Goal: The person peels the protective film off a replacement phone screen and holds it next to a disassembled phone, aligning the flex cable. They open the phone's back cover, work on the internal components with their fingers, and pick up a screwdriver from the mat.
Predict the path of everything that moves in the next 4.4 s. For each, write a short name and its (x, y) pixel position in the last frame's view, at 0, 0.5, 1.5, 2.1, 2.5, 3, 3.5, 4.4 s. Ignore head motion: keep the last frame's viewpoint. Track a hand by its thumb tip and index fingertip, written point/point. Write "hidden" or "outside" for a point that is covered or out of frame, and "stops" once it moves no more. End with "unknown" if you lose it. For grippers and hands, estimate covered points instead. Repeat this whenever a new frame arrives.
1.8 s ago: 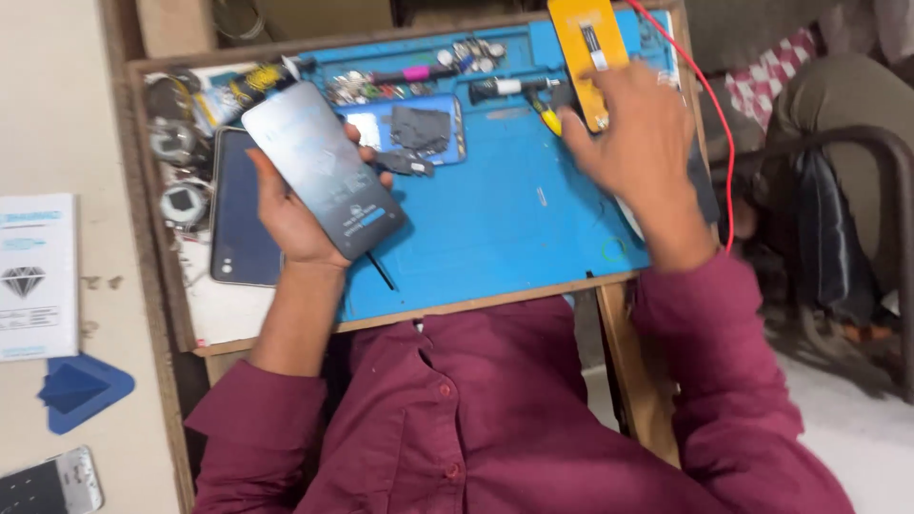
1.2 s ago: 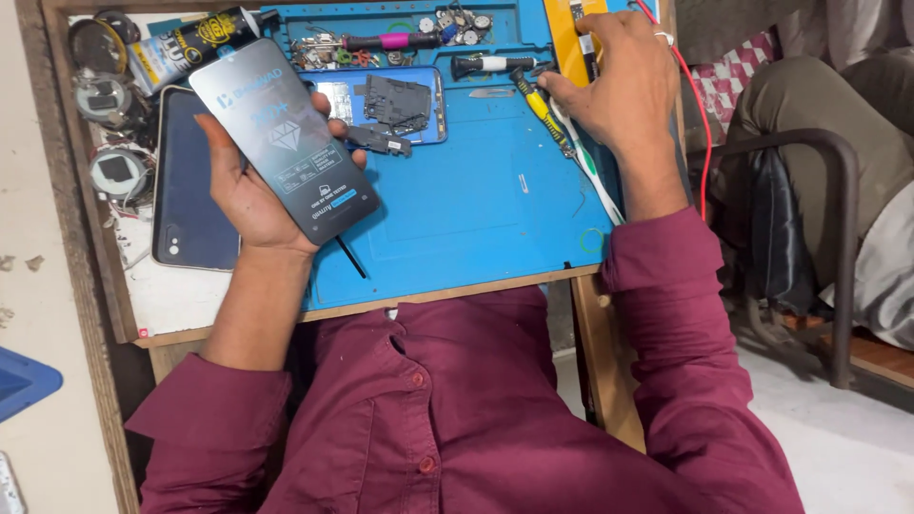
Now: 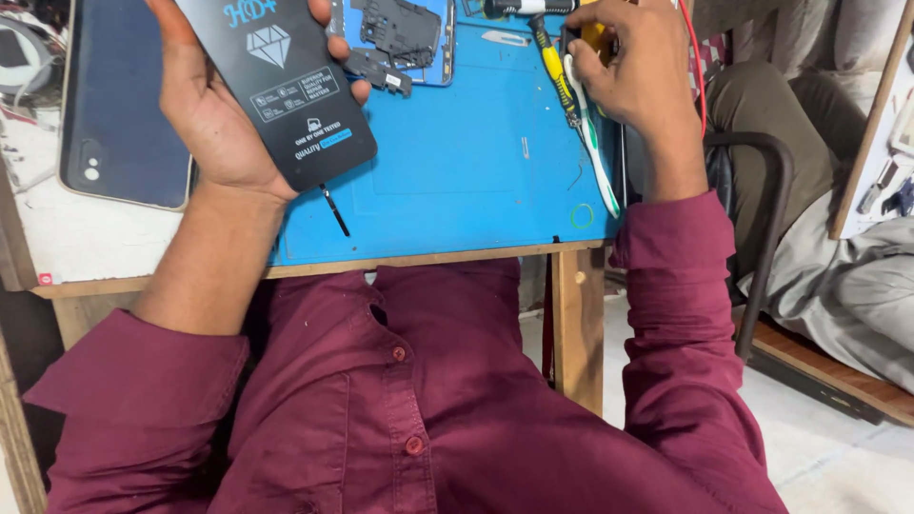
replacement phone screen with printed film: (276, 60) (274, 61) (270, 58) (268, 58) (269, 57) (265, 54) (263, 50) (204, 37)
black and white screwdriver: (533, 4) (533, 4) (533, 4) (533, 4) outside outside (536, 0) hidden
yellow card with metal strip: (597, 29) (612, 32) (632, 26) (636, 19) outside stops
left hand: (142, 4)/(281, 19) (139, 6)/(280, 22) (134, 4)/(282, 16) (131, 3)/(278, 13) outside/(280, 7) outside outside (60, 15)/outside
right hand: (581, 50)/(581, 27) (605, 35)/(593, 18) outside outside/(633, 10) (569, 27)/(573, 12) outside (560, 17)/(567, 2) outside

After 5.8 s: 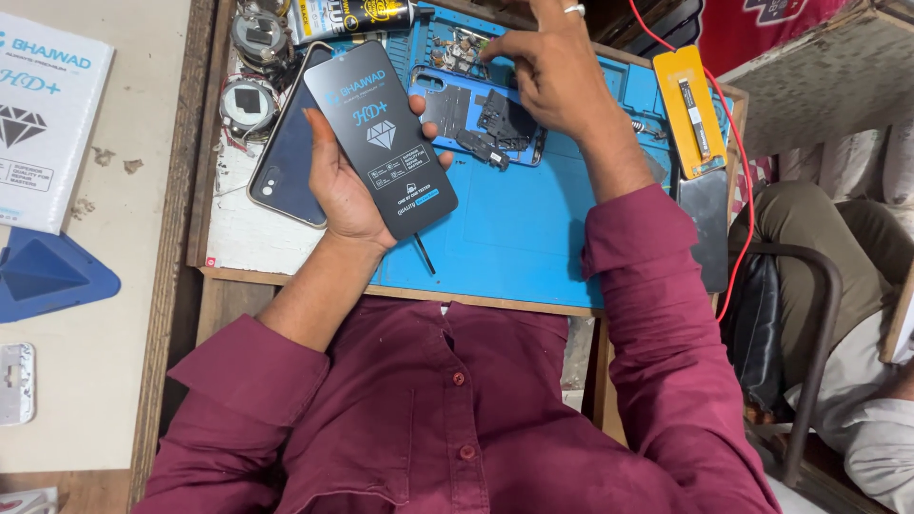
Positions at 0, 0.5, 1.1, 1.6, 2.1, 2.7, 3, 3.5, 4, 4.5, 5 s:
replacement phone screen with printed film: (381, 138) (379, 140) (377, 141) (379, 141) (378, 142) (380, 142) (380, 142) (373, 142) (362, 136) stops
black and white screwdriver: (644, 126) (644, 126) (644, 126) (644, 126) (644, 126) (644, 126) (644, 126) (644, 126) (644, 126) (644, 126) (610, 119)
pink and black screwdriver: hidden (531, 59) (527, 65) (510, 69) stops
blue phone back cover with black parts: (477, 117) (477, 117) (477, 117) (477, 117) (477, 117) (477, 117) (477, 117) (477, 117) (483, 164) (480, 145) (481, 148)
left hand: (302, 110)/(387, 80) (302, 114)/(390, 85) (303, 113)/(388, 90) (304, 114)/(390, 93) (305, 114)/(392, 93) (307, 113)/(392, 93) (307, 112)/(392, 92) (298, 115)/(383, 91) (286, 109)/(372, 80) (285, 112)/(370, 79) (280, 107)/(369, 101)
right hand: (530, 67)/(491, 57) (604, 76)/(591, 67) (559, 96)/(562, 65) (573, 82)/(586, 59) (610, 82)/(614, 70) (579, 87)/(591, 60) (575, 78)/(582, 61) (512, 179)/(527, 94) (518, 213)/(534, 138) (514, 198)/(542, 121) (644, 145)/(643, 129)

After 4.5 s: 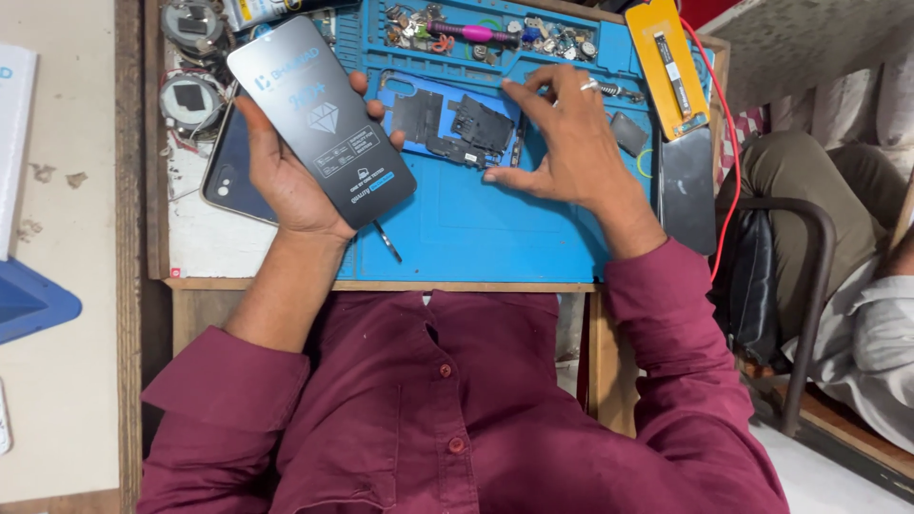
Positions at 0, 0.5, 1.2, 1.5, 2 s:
black and white screwdriver: (603, 89) (592, 80) (604, 53) (572, 60) (561, 74)
left hand: (232, 103)/(323, 58) (226, 99)/(324, 84) (227, 98)/(327, 89) (231, 107)/(329, 96) (230, 107)/(328, 96)
right hand: (492, 174)/(514, 89) (625, 105)/(623, 88) (640, 70)/(643, 63) (620, 71)/(621, 59) (638, 83)/(636, 71)

